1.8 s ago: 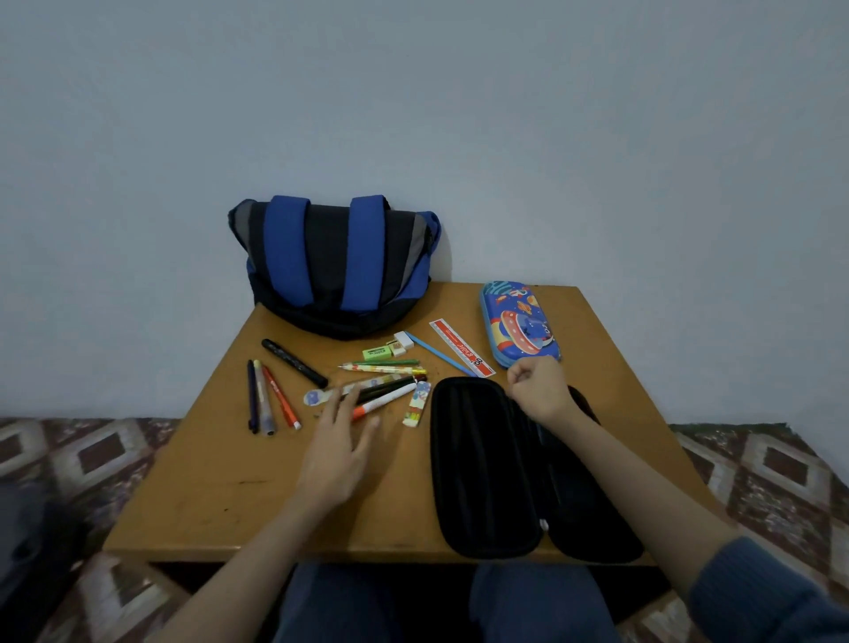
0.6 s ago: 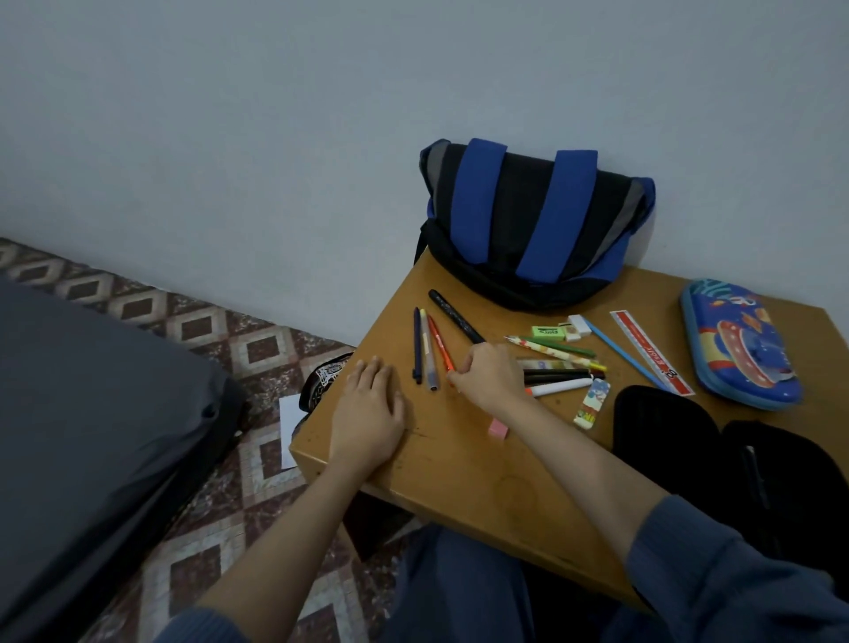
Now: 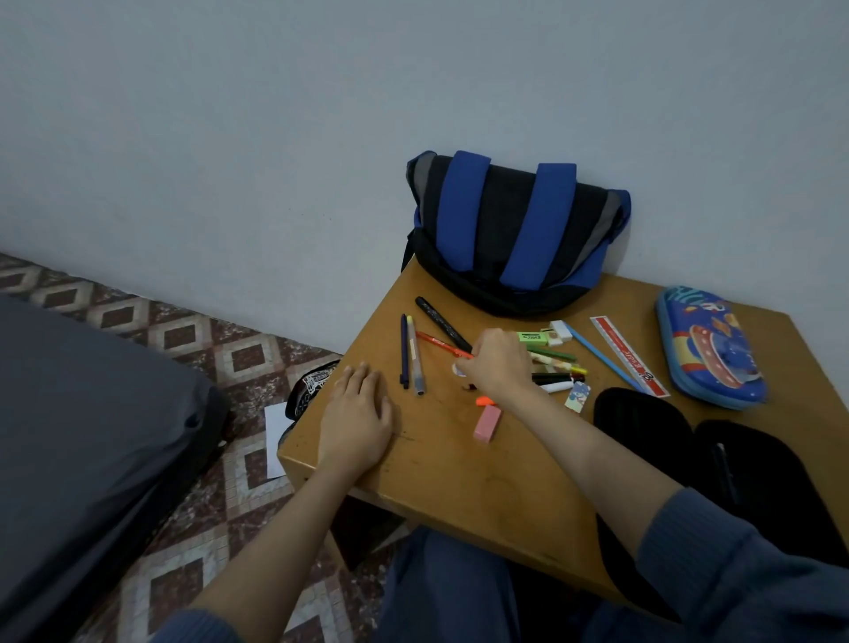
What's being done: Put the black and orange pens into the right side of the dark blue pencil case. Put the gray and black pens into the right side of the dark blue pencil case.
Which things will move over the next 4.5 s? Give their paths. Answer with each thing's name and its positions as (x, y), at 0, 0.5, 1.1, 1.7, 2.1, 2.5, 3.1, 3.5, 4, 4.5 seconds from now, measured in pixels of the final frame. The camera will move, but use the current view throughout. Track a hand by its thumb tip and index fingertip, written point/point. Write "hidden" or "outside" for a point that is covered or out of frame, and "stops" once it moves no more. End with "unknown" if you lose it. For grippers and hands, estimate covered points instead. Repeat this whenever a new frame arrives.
orange pen: (447, 347) (545, 329) (795, 430) (757, 457) (743, 490) (749, 515) (748, 502) stops
left hand: (387, 388)/(373, 361) (440, 382)/(422, 358) (714, 502)/(708, 441) (710, 520)/(713, 464) (710, 520)/(713, 462) (710, 519)/(712, 462) (713, 520)/(711, 460) (532, 399)/(512, 357) (380, 387)/(360, 358) (377, 385)/(361, 354)
right hand: (457, 357)/(472, 365) (574, 310)/(577, 308) (821, 371)/(830, 358) (756, 406)/(758, 402) (742, 440)/(733, 430) (743, 462)/(734, 449) (744, 459)/(736, 447) (683, 401)/(677, 400) (520, 371)/(519, 380) (440, 361)/(433, 364)

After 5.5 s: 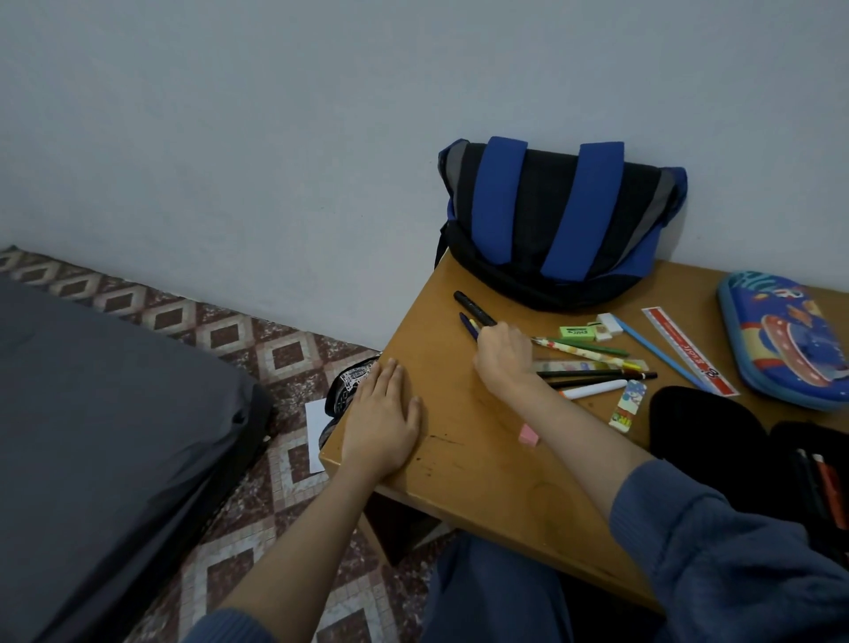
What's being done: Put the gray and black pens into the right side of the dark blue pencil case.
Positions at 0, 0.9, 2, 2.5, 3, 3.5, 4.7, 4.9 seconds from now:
dark navy pen: (475, 333) (594, 345) outside outside (833, 469) outside (844, 542) (848, 543)
left hand: (417, 388)/(398, 354) (452, 390)/(445, 358) (811, 553)/(806, 488) stops
right hand: (491, 343)/(488, 339) (594, 323)/(595, 329) outside outside (843, 481)/outside outside (834, 478)/(819, 456) (838, 479)/(822, 457)

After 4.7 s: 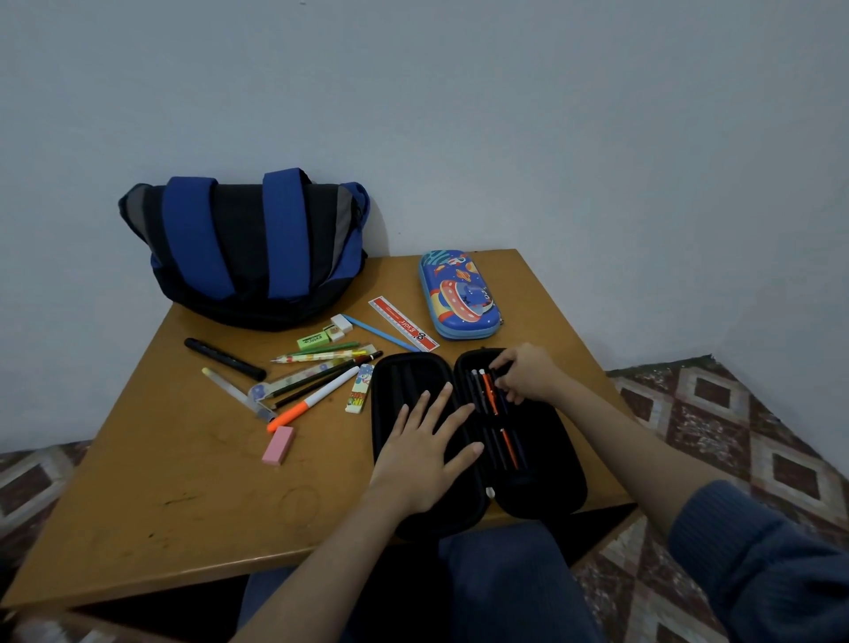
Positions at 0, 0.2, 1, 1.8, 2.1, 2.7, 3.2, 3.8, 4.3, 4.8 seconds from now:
translucent gray pen with yellow tip: (237, 394) (237, 394) (237, 394) (232, 389) (270, 374) (428, 319) (525, 318) (529, 342) (516, 359) (508, 366)
left hand: (477, 440)/(470, 396) (477, 440)/(470, 395) (225, 428)/(192, 400) (222, 432)/(197, 402) (222, 435)/(195, 402) (307, 407)/(312, 379) (495, 437)/(481, 387) (490, 443)/(480, 393) stops
right hand: (496, 381)/(490, 369) (498, 381)/(491, 369) (369, 354)/(365, 355) (259, 394)/(270, 394) (291, 356)/(290, 361) (422, 292)/(424, 295) (529, 297)/(522, 297) (531, 302)/(533, 312) (510, 317)/(514, 326) (496, 328)/(500, 335)

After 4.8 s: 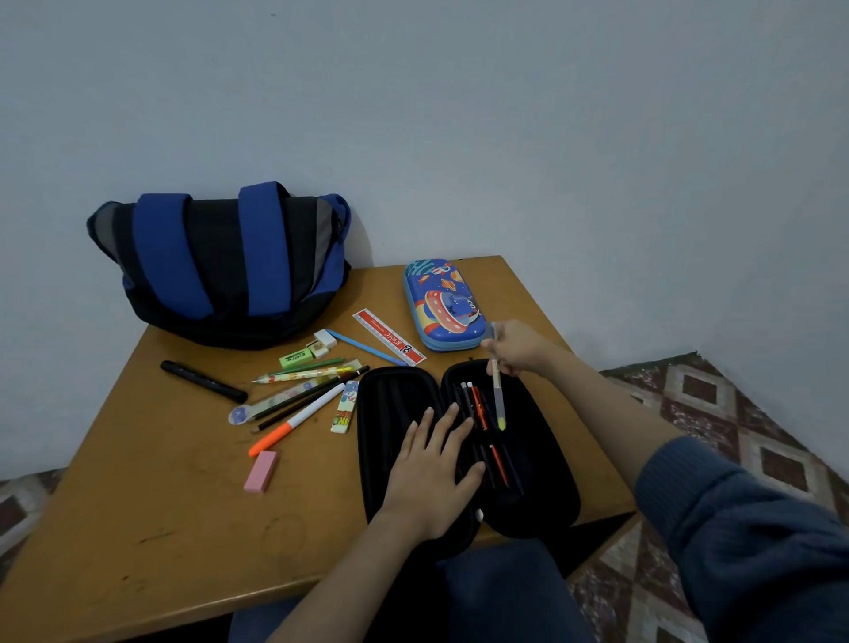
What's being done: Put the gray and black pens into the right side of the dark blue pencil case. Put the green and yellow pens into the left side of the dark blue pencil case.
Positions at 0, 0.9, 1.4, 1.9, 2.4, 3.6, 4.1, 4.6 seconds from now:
translucent gray pen with yellow tip: (496, 378) (494, 379) (507, 426) (505, 434) (494, 453) stops
black pencil with red end: (295, 407) (295, 407) (295, 407) (295, 407) (295, 407) (298, 404) (271, 381) (333, 396)
left hand: (482, 462)/(470, 404) (482, 461)/(470, 403) (482, 462)/(469, 405) (484, 456)/(467, 408) (374, 415)/(378, 413) (274, 417)/(262, 412) (253, 345)/(251, 342) (311, 357)/(306, 350)
right hand: (483, 339)/(487, 346) (480, 350)/(477, 329) (493, 375)/(483, 373) (495, 383)/(491, 380) (428, 389)/(430, 370) (419, 402)/(423, 373) (389, 438)/(415, 433) (392, 452)/(421, 442)

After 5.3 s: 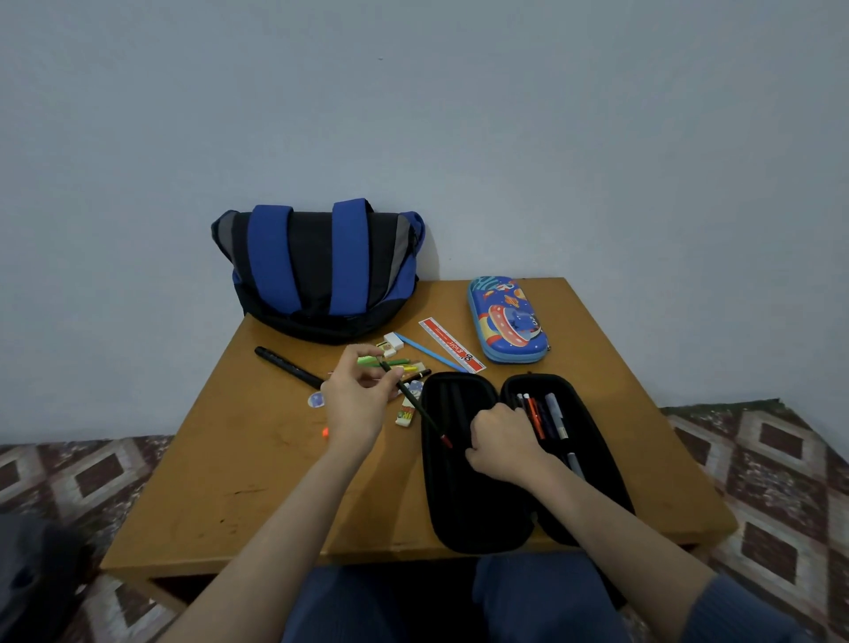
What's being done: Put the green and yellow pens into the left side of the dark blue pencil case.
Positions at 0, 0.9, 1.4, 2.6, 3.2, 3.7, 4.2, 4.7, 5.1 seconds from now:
black pencil with red end: (415, 403) (488, 480) (499, 476) stops
black pencil with white band: (411, 379) (411, 379) (411, 379) (375, 392) (352, 380) (404, 387) (453, 427) (482, 465) (490, 470)
left hand: (397, 366)/(383, 351) (462, 422)/(454, 407) (487, 442)/(484, 438) (333, 408)/(330, 404) (316, 374)/(315, 371) (368, 343)/(363, 333) (441, 400)/(439, 390) (487, 438)/(475, 449) (482, 442)/(472, 435)
right hand: (463, 445)/(477, 441) (498, 413)/(496, 418) (486, 432)/(498, 410) (485, 440)/(502, 413) (484, 441)/(499, 413) (484, 440)/(500, 412) (487, 434)/(500, 410) (491, 427)/(500, 409) (485, 419)/(499, 410)

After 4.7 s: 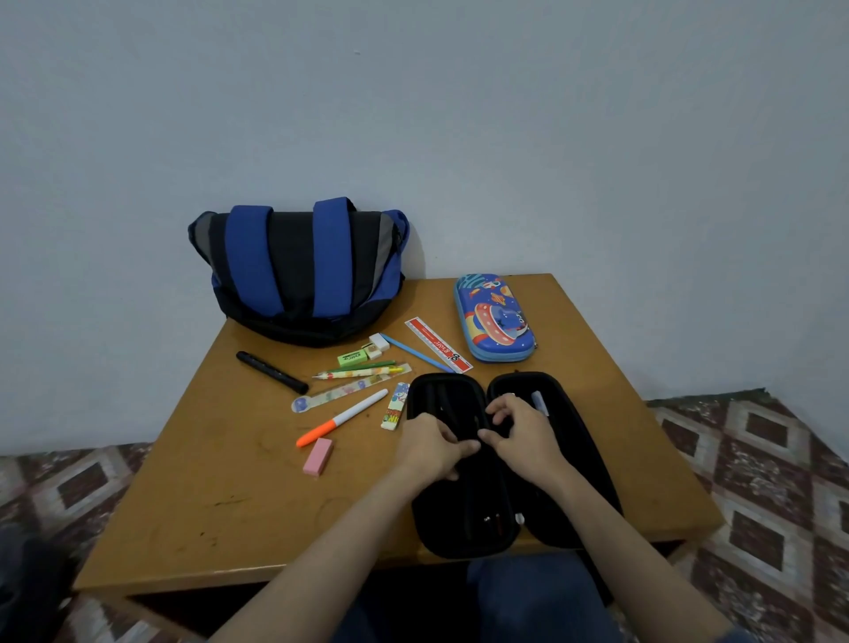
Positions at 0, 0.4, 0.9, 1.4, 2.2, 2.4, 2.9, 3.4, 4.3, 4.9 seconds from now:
green pencil: (362, 366) (362, 366) (362, 366) (363, 361) (354, 337) (379, 365) (430, 428) (457, 461) (481, 490) (482, 490)
left hand: (474, 440)/(461, 452) (469, 444)/(458, 438) (357, 381)/(359, 381) (331, 364)/(330, 367) (348, 325)/(350, 324) (367, 344)/(362, 329) (419, 403)/(406, 375) (448, 433)/(425, 391) (468, 459)/(442, 426) (329, 383)/(329, 369)
right hand: (478, 428)/(487, 410) (471, 420)/(486, 410) (463, 437)/(486, 410) (464, 438)/(487, 413) (464, 439)/(486, 413) (464, 439)/(487, 413) (465, 437)/(487, 412) (475, 395)/(486, 414) (465, 436)/(490, 413) (462, 436)/(488, 414)

